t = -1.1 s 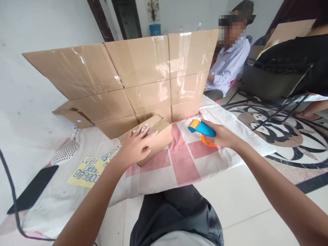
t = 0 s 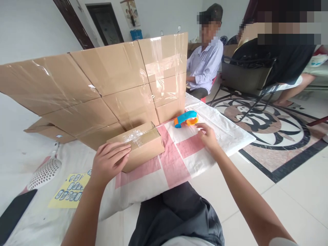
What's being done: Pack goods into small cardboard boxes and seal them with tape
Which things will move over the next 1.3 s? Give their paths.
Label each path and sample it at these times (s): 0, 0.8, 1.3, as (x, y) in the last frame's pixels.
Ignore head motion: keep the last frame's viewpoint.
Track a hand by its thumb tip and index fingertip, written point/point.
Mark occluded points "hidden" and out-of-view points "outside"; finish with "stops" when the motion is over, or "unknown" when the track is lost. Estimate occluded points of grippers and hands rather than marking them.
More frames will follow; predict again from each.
left hand: (126, 154)/(132, 150) (130, 161)/(118, 154) unknown
right hand: (200, 132)/(194, 125) (160, 155)/(159, 136) (160, 159)/(164, 132)

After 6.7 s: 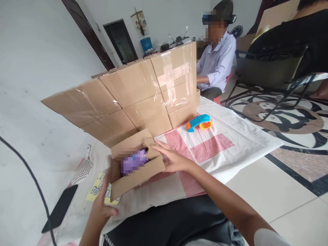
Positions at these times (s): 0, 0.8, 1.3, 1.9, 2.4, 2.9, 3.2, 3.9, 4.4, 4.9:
blue and orange tape dispenser: (199, 124) (199, 124) (197, 119) (189, 139) (187, 146) (176, 148) (182, 150) (180, 151) (170, 149) (172, 149)
small cardboard box with purple tissue pack: (135, 165) (138, 172) (140, 170) (135, 161) (132, 162) stops
left hand: (118, 195)/(105, 171) (127, 154)/(127, 150) (132, 188)/(136, 163) (131, 160)/(133, 158) (175, 162)/(171, 151) (180, 158)/(173, 149) (183, 159)/(177, 151) (178, 158)/(174, 152) (168, 155)/(169, 153) (170, 155)/(171, 154)
right hand: (159, 171)/(152, 147) (184, 138)/(185, 131) (191, 121)/(193, 123) (194, 131)/(195, 135) (185, 152)/(190, 159) (184, 158)/(183, 164) (192, 159)/(194, 157) (192, 163)/(189, 160) (197, 175)/(193, 175) (186, 154)/(186, 155)

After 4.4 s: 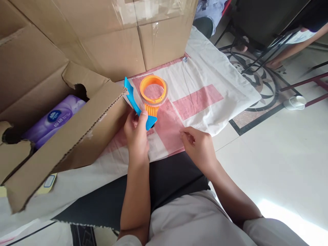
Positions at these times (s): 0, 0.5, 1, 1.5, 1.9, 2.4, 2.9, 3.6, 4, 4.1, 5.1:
blue and orange tape dispenser: (147, 100) (152, 99) (154, 102) (151, 101) (149, 101) (151, 101) (150, 102) (167, 107) (174, 103) (176, 96) (207, 13)
small cardboard box with purple tissue pack: (59, 123) (59, 123) (59, 123) (59, 123) (59, 123) (59, 123) (59, 123) (59, 123) (59, 123) (59, 123) (42, 108)
left hand: (144, 109)/(145, 107) (148, 110)/(148, 109) (148, 111)/(148, 115) (146, 110)/(147, 112) (140, 109)/(144, 108) (142, 108)/(146, 109) (142, 108)/(144, 108) (149, 109)/(158, 112) (141, 112)/(162, 117) (154, 126)/(160, 125) outside
right hand: (185, 134)/(179, 135) (171, 109)/(171, 110) (169, 122)/(172, 129) (159, 147)/(163, 156) (156, 145)/(154, 149) (153, 151)/(150, 151) (152, 166)/(146, 155) (179, 105)/(175, 83) (185, 107)/(173, 88) (188, 102)/(179, 77) unknown

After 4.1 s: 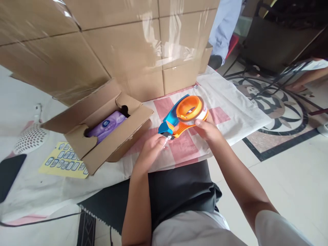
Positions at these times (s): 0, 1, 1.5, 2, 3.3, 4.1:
blue and orange tape dispenser: (184, 116) (196, 83) (184, 68) hidden (139, 119) (133, 111)
small cardboard box with purple tissue pack: (104, 128) (105, 118) (120, 121) (123, 121) (124, 127) (129, 129)
left hand: (168, 135)/(172, 136) (77, 118)/(57, 97) (98, 121)/(76, 104) (116, 134)/(105, 122) (106, 109)/(117, 104) (122, 115)/(134, 109)
right hand: (192, 120)/(188, 103) (204, 106)/(210, 44) (195, 93)/(190, 29) unknown

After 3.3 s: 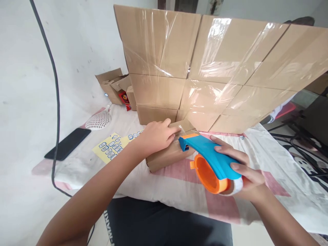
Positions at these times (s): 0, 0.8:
blue and orange tape dispenser: (213, 163) (230, 165)
left hand: (175, 133)/(179, 130) (185, 145)/(192, 141)
right hand: (209, 184)/(232, 171) (235, 188)/(227, 144)

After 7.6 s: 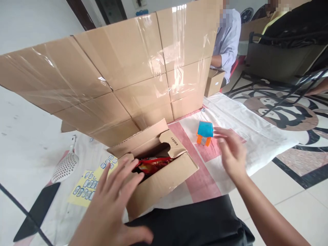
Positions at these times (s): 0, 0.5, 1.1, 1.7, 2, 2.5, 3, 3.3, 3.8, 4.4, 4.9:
blue and orange tape dispenser: (205, 133) (205, 133) (186, 129) (205, 111) (191, 109) (185, 112) (169, 122) (162, 126) (160, 126) (172, 114) (165, 130)
small cardboard box with red snack packet: (154, 167) (150, 164) (144, 168) (144, 177) (173, 217) (146, 180) (151, 173) (146, 176) (145, 173) (144, 173) (146, 180)
left hand: (154, 219)/(148, 178) (140, 157)/(138, 140) (143, 209)/(142, 174) (136, 164)/(119, 153) (142, 196)/(133, 178) (107, 227)/(132, 177) (140, 166)/(142, 155) (137, 150)/(141, 153) (136, 163)/(139, 172) (132, 156)/(133, 150) (145, 153)/(148, 162)
right hand: (215, 137)/(211, 130) (205, 134)/(204, 130) (188, 142)/(186, 141) (223, 98)/(217, 111) (209, 101)/(203, 106) (202, 107)/(197, 109) (185, 113)/(180, 116) (180, 115)/(173, 118) (179, 115)/(174, 113) (193, 108)/(188, 106) (194, 109)/(183, 115)

